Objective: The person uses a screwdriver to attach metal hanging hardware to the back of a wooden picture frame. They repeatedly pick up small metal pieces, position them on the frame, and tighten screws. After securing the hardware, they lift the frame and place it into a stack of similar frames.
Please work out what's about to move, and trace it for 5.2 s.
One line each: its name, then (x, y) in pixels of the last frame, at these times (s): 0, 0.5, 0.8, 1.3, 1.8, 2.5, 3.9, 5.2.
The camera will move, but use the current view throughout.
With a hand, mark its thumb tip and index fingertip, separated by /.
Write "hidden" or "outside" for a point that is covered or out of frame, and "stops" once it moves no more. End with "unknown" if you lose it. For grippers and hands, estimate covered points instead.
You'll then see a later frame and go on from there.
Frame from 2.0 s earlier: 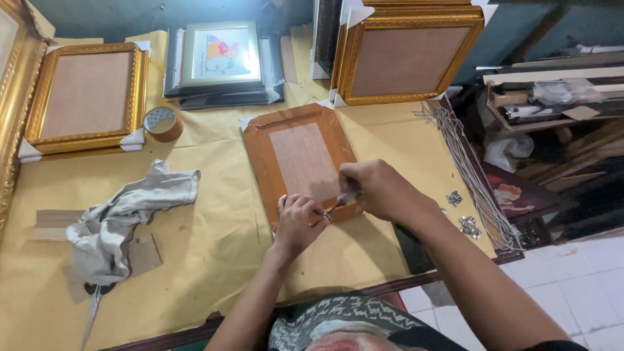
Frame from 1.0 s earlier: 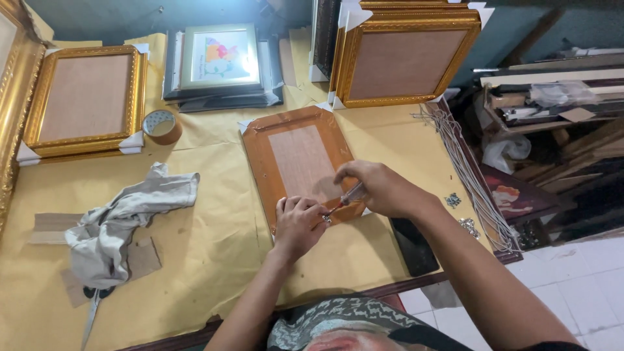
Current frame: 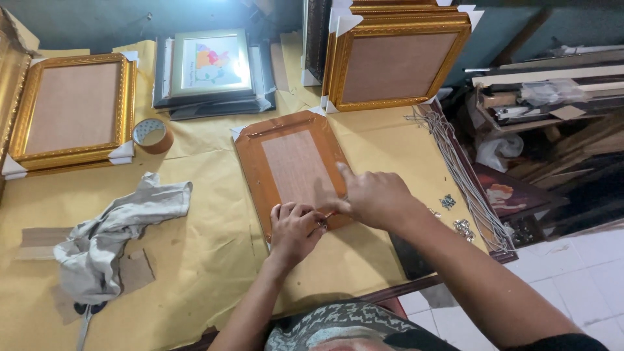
right hand: (329, 203)/(340, 169) (337, 223)/(341, 223) (327, 213)/(341, 175) (347, 200)/(338, 213) (334, 200)/(335, 176) (330, 193)/(341, 187) (328, 203)/(340, 176) (345, 217)/(333, 219)

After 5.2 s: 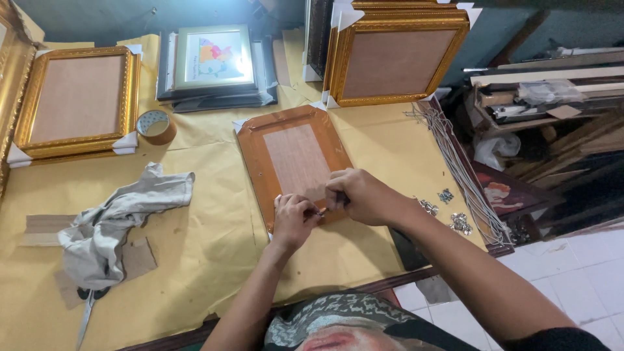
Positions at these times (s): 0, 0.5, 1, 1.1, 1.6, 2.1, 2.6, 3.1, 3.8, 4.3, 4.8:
screwdriver with red collar: (335, 203) (334, 202) (369, 216) (364, 234) (335, 246) (324, 236) stops
right hand: (348, 207)/(336, 208) (332, 183)/(342, 184) (390, 221)/(388, 214) (387, 237)/(384, 227) (348, 246)/(348, 235) (322, 217)/(325, 213) (315, 220)/(321, 215) (316, 221)/(321, 216) (320, 215)/(324, 208) (315, 226)/(316, 215) (316, 220)/(319, 211)

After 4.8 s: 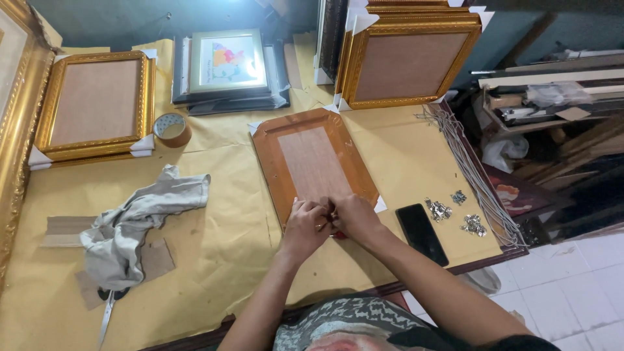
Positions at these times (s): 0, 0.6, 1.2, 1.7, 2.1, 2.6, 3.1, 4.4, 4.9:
gold picture frame with taped back: (316, 168) (314, 169) (315, 169) (314, 169) (315, 169) (314, 170) (315, 169) (373, 158) (373, 158)
small metal hanger: hidden hidden hidden hidden hidden hidden (332, 219) (466, 206) hidden
left hand: (329, 227)/(328, 216) (328, 229)/(326, 216) (329, 228)/(326, 215) (328, 227)/(326, 215) (329, 226)/(329, 215) (330, 227)/(327, 212) (331, 222)/(328, 218) (463, 208)/(465, 206) (414, 195)/(413, 207)
right hand: (333, 220)/(336, 211) (333, 224)/(336, 218) (330, 219)/(332, 211) (334, 221)/(336, 213) (332, 214)/(339, 209) (330, 227)/(331, 220) (360, 203)/(365, 202) (481, 199)/(483, 187) (485, 195)/(485, 191)

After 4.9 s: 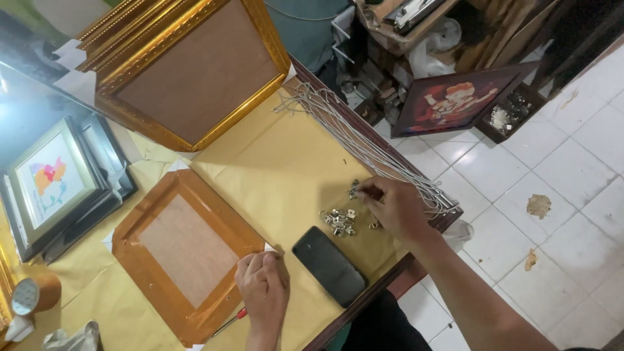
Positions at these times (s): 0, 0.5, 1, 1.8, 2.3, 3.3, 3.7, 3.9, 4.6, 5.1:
gold picture frame with taped back: (188, 252) (156, 277) (145, 296) (111, 246) (207, 128) (205, 85) (219, 86) (223, 75) stops
left hand: (266, 256)/(284, 258) (178, 320)/(151, 311) outside/(133, 340) (59, 335)/(82, 311) (126, 175)/(122, 168) (134, 114)/(104, 117) (187, 166)/(134, 163) (201, 226)/(158, 212) outside outside
right hand: (358, 196)/(358, 189) (206, 295)/(213, 268) outside/(157, 347) (153, 293)/(141, 276) (254, 62)/(253, 40) (244, 4)/outside (276, 70)/(281, 34) (248, 168)/(240, 145) (181, 311)/(180, 275) outside

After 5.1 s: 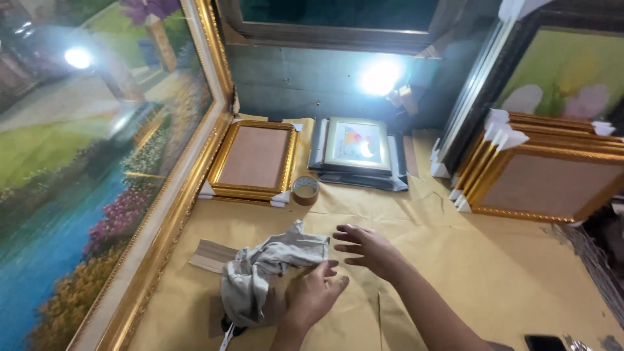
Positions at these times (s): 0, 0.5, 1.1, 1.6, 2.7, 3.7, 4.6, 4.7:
gold picture frame with taped back: (254, 157) (254, 157) (252, 143) (383, 184) (404, 257) (413, 261) stops
screwdriver with red collar: (466, 342) (466, 342) (466, 342) (466, 342) (480, 275) (468, 294) (444, 291) (442, 295)
left hand: (346, 278)/(339, 266) (250, 198)/(231, 188) (242, 205)/(208, 194) (355, 216)/(340, 211) (369, 269)/(351, 259) (435, 312)/(436, 303) (441, 311)/(441, 304) (441, 310)/(442, 304)
right hand: (345, 226)/(336, 228) (288, 186)/(286, 197) (277, 161)/(283, 173) (505, 227)/(453, 198) (502, 307)/(497, 280) (495, 306)/(490, 288) (453, 284)/(489, 289) (455, 295)/(480, 284)

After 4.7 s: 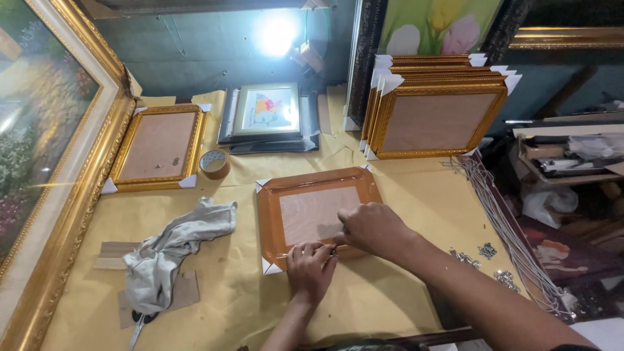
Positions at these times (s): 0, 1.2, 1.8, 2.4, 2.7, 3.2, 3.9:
right hand: (334, 239)/(355, 225) (348, 236)/(341, 252) (343, 232)/(336, 218) (334, 240)/(335, 220) (344, 235)/(329, 227) (345, 233)/(343, 224) (319, 253)/(317, 203)

